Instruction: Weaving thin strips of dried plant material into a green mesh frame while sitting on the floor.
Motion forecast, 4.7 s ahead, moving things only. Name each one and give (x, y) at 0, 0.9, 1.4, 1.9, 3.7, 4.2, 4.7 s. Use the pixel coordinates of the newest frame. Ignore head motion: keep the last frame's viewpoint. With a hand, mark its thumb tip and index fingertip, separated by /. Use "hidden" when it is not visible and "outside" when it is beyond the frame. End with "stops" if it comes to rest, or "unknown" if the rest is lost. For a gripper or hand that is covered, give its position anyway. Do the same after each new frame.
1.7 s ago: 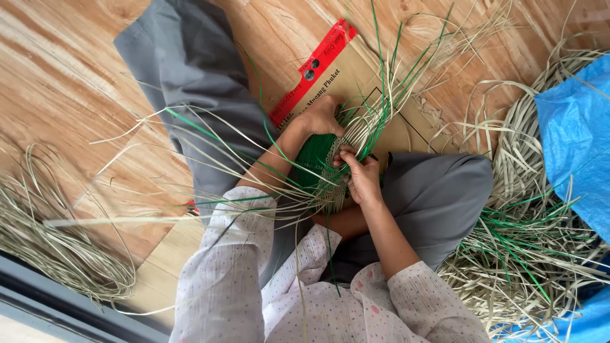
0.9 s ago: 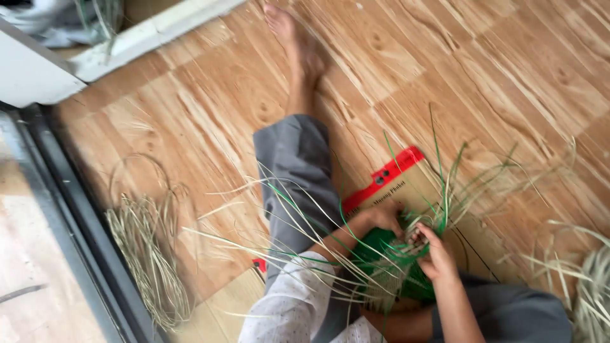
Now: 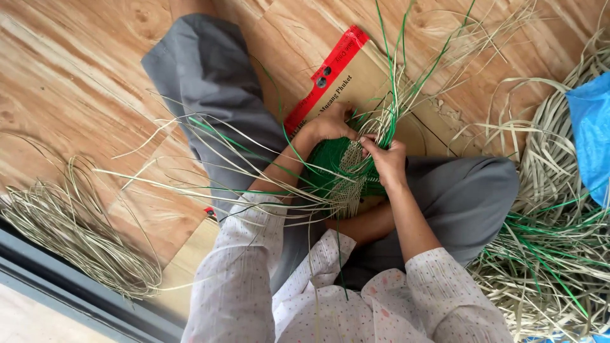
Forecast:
green and beige woven piece with loose strands: (345, 171) (341, 174) (353, 173) (383, 186) (365, 185) (352, 178) (360, 187)
left hand: (359, 139)/(359, 120) (352, 143)/(358, 122) (356, 136)/(353, 121) (337, 132)/(335, 94) outside (37, 256)/(17, 229) (26, 59)/(14, 42)
right hand: (361, 138)/(365, 136) (348, 144)/(351, 141) (517, 185)/(431, 112) outside (357, 206)/(348, 188) (325, 212)/(317, 211) outside

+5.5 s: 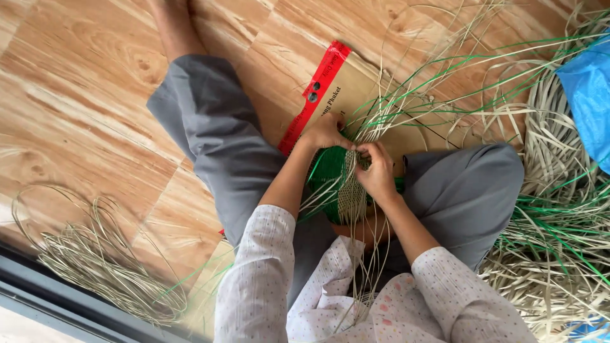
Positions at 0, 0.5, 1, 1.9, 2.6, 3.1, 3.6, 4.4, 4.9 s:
right hand: (356, 158)/(358, 149) (359, 162)/(351, 158) (364, 138)/(368, 146) (362, 150)/(359, 146) (350, 152)/(352, 150) (355, 167)/(354, 161) (354, 161)/(358, 166) (365, 138)/(371, 135) (343, 166)/(343, 162)

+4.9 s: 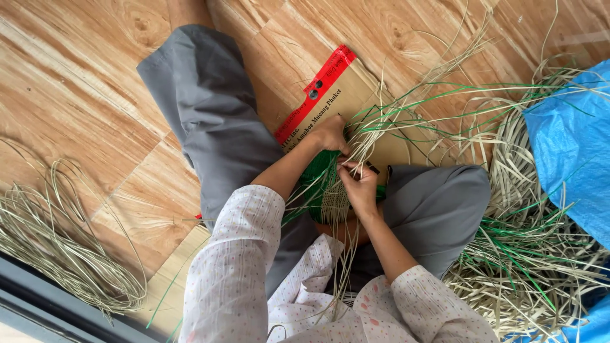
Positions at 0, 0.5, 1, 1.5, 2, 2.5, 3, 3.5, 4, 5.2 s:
left hand: (348, 153)/(346, 136) (352, 155)/(345, 122) (358, 154)/(345, 121) (349, 151)/(344, 134) (342, 143)/(341, 145) (349, 144)/(343, 143) (349, 144)/(344, 143) (340, 141)/(344, 145) stops
right hand: (337, 166)/(338, 162) (347, 166)/(348, 167) (359, 133)/(367, 141) (353, 149)/(357, 149) (356, 148)/(360, 148) (364, 149)/(369, 151) (341, 167)/(341, 165) (346, 161)/(346, 166) (348, 155)/(348, 158) (363, 142)/(363, 140)

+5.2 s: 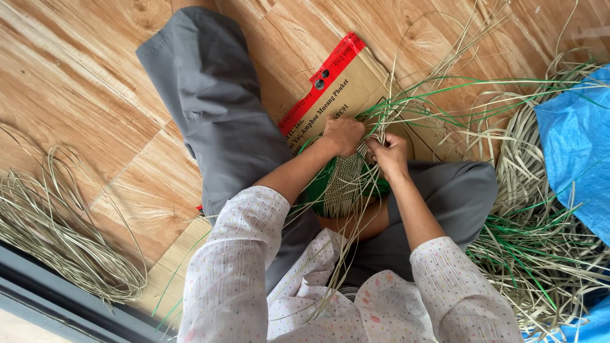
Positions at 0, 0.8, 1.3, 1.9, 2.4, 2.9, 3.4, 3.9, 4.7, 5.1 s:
right hand: (370, 142)/(370, 140) (365, 152)/(366, 152) (353, 161)/(357, 167) (370, 141)/(374, 142) (363, 147)/(368, 149) (369, 148)/(369, 149) (353, 165)/(354, 164) (372, 163)/(375, 163) (371, 144)/(376, 152) (366, 151)/(369, 153)

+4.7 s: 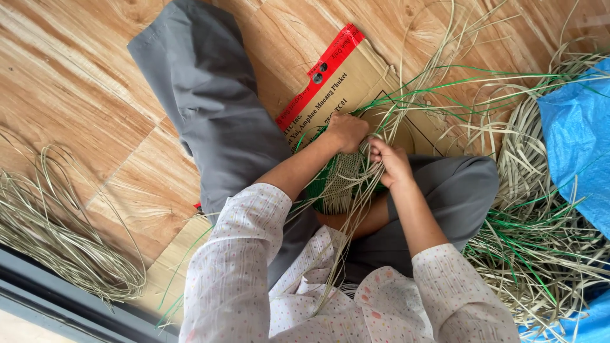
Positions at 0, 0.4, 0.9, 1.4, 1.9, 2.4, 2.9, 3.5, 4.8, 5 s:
right hand: (369, 137)/(374, 145) (364, 145)/(367, 146) (366, 145)/(365, 145) (353, 166)/(354, 163) (359, 159)/(359, 165) (369, 138)/(375, 141) (368, 142)/(368, 143) (351, 162)/(352, 163) (367, 151)/(370, 152) (366, 147)/(368, 148)

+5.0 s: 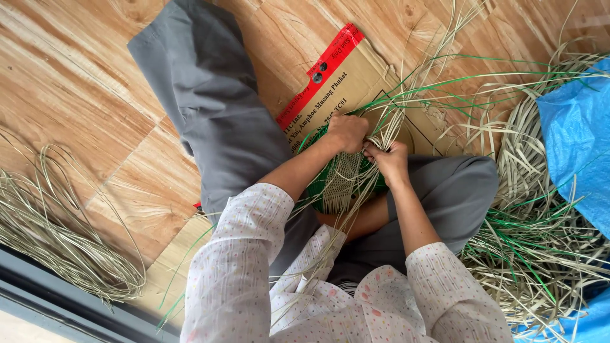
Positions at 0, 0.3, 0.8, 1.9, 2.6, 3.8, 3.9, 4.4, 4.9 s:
right hand: (366, 143)/(368, 144) (370, 141)/(370, 139) (361, 155)/(364, 155) (379, 133)/(384, 138) (374, 144)/(373, 146) (364, 165)/(363, 168) (364, 164)/(367, 164) (362, 157)/(364, 160) (373, 152)/(375, 153)

